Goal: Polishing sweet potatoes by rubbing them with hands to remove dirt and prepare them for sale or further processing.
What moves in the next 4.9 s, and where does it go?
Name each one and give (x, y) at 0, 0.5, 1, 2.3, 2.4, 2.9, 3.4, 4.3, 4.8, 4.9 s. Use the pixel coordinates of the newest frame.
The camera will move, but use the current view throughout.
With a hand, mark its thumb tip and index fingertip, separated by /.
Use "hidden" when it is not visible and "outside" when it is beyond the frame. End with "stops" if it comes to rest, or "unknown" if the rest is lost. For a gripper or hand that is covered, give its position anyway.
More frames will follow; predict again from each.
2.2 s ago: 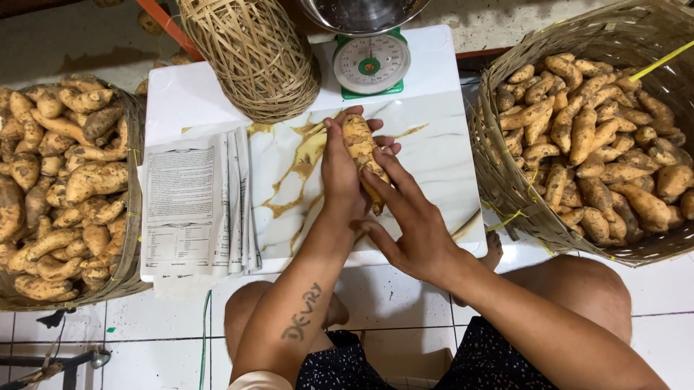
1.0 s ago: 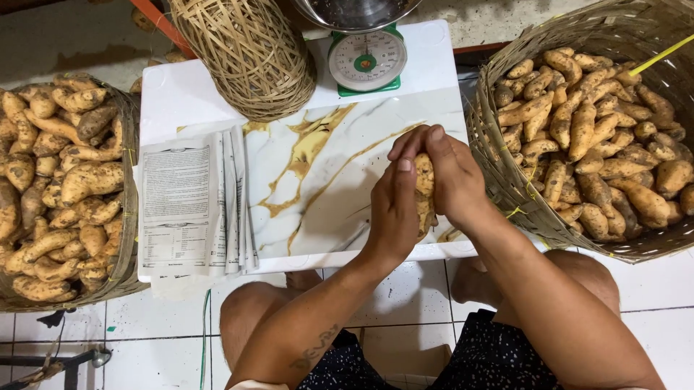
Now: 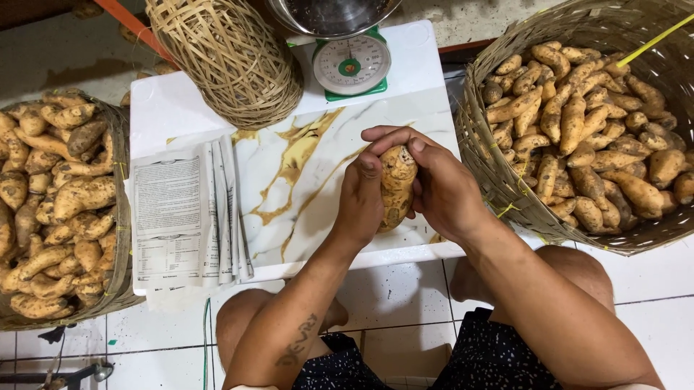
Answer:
dirt-speckled tan sweet potato: (397, 184) (405, 186) (400, 191) (405, 184) (395, 185) (394, 177) (373, 157) (383, 176) (393, 175) (392, 171)
left hand: (364, 156)/(409, 168) (376, 159)/(411, 150) (377, 155)/(415, 149) (381, 158)/(412, 140) (367, 152)/(410, 160) (371, 145)/(410, 140) (348, 128)/(359, 110) (349, 127)/(376, 118) (398, 135)/(385, 123) (374, 127)/(392, 126)
right hand: (412, 149)/(374, 156) (417, 160)/(383, 161) (420, 143)/(384, 155) (422, 140)/(380, 147) (401, 163)/(374, 147) (402, 155)/(380, 118) (379, 179)/(377, 119) (391, 183)/(385, 138) (408, 155)/(394, 138) (398, 166)/(394, 141)

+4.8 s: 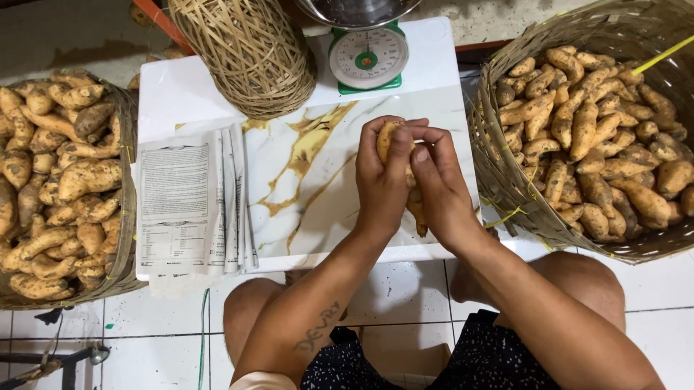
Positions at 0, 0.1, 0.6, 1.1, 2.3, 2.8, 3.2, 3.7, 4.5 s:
dirt-speckled tan sweet potato: (408, 171) (408, 168) (410, 161) (414, 155) (405, 159) (405, 156) (406, 154) (401, 155) (416, 160)
left hand: (417, 130)/(403, 118) (394, 121)/(410, 122) (392, 137)/(396, 105) (408, 145)/(397, 103) (380, 134)/(387, 106) (377, 137)/(396, 115) (377, 141)/(393, 121) (369, 136)/(389, 117) (397, 150)/(414, 141)
right hand: (424, 152)/(410, 134) (414, 163)/(410, 137) (436, 145)/(402, 134) (415, 159)/(402, 124) (401, 165)/(411, 119) (403, 163)/(411, 120) (406, 161)/(412, 116) (402, 170)/(410, 110) (414, 140)/(402, 105)

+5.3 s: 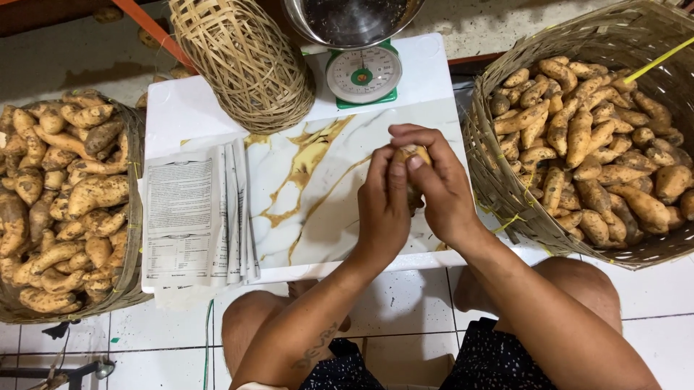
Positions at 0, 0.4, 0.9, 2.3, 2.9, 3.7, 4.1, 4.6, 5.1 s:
left hand: (391, 161)/(408, 148) (406, 169)/(413, 150) (421, 180)/(411, 153) (424, 189)/(410, 152) (436, 199)/(414, 153) (432, 188)/(417, 148) (424, 182)/(406, 141) (410, 172)/(403, 133) (398, 171)/(388, 128)
right hand: (408, 160)/(390, 132) (419, 170)/(395, 148) (418, 168)/(399, 160) (433, 159)/(396, 157) (436, 179)/(409, 173) (435, 166)/(409, 147) (424, 163)/(396, 140) (437, 142)/(397, 146) (410, 158)/(388, 124)

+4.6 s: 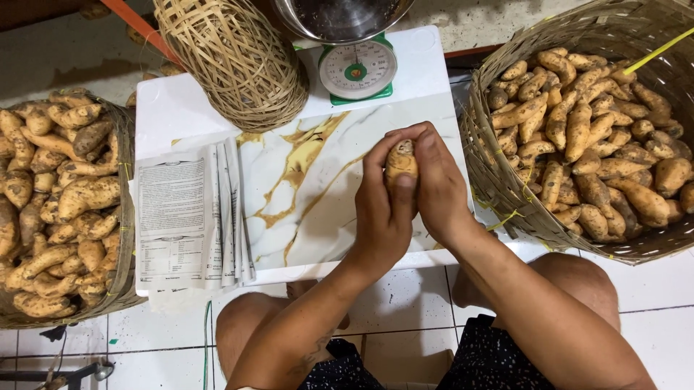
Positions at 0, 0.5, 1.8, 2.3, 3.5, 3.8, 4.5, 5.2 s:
dirt-speckled tan sweet potato: (402, 171) (400, 171) (394, 167) (373, 150) (395, 146) (381, 156) (383, 168) (385, 171)
left hand: (406, 171)/(399, 130) (394, 169)/(383, 125) (364, 152)/(384, 126) (347, 144)/(361, 121) (406, 178)/(380, 128) (387, 146)/(360, 96) (363, 144)/(384, 122) (370, 156)/(395, 128)
right hand: (433, 139)/(392, 144) (406, 156)/(383, 121) (392, 170)/(390, 121) (381, 182)/(376, 128) (409, 158)/(404, 103) (401, 176)/(392, 124) (403, 189)/(389, 136) (397, 196)/(395, 139)

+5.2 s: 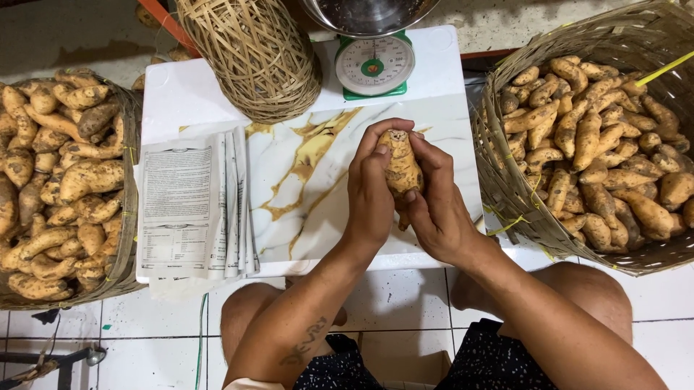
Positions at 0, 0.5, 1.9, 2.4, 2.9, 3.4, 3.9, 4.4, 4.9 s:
dirt-speckled tan sweet potato: (400, 170) (403, 170) (406, 162) (406, 162) (406, 164) (403, 170) (410, 169) (417, 163) (411, 163)
left hand: (387, 154)/(412, 126) (386, 147)/(413, 124) (409, 166)/(404, 107) (396, 168)/(417, 120) (403, 167)/(415, 129) (385, 165)/(405, 142) (394, 161)/(424, 130) (388, 163)/(424, 113) (381, 170)/(426, 128)
right hand: (410, 195)/(411, 138) (412, 193)/(414, 140) (425, 178)/(419, 126) (410, 184)/(417, 143) (403, 181)/(418, 144) (394, 180)/(411, 148) (398, 176)/(417, 155) (406, 171)/(422, 160) (413, 168)/(407, 160)

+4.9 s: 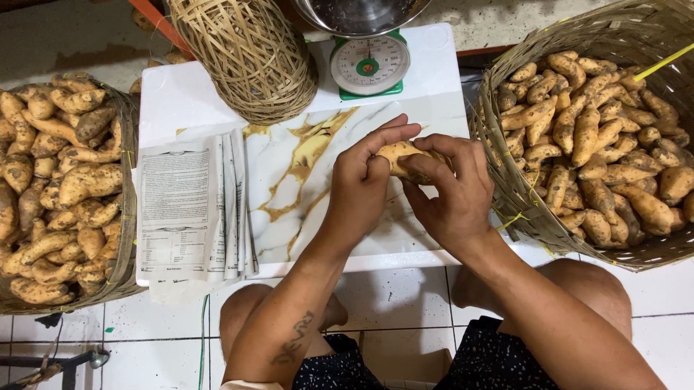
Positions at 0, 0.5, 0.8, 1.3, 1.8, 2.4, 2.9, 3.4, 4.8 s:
dirt-speckled tan sweet potato: (408, 161) (407, 159) (407, 160) (407, 159) (383, 154) (431, 160) (420, 163) (424, 172) (424, 173)
left hand: (377, 169)/(421, 126) (371, 167)/(414, 126) (376, 167)/(413, 126) (400, 144)/(412, 102) (385, 134)/(370, 97) (420, 164)/(420, 158) (438, 172)/(424, 154) (450, 186)/(418, 156) (437, 170)/(429, 159)
right hand: (410, 167)/(404, 159) (410, 166)/(407, 155) (408, 166)/(409, 156) (397, 183)/(416, 127) (390, 200)/(403, 135) (463, 126)/(444, 106) (437, 148)/(402, 135) (460, 143)/(447, 151) (442, 134)/(421, 109)

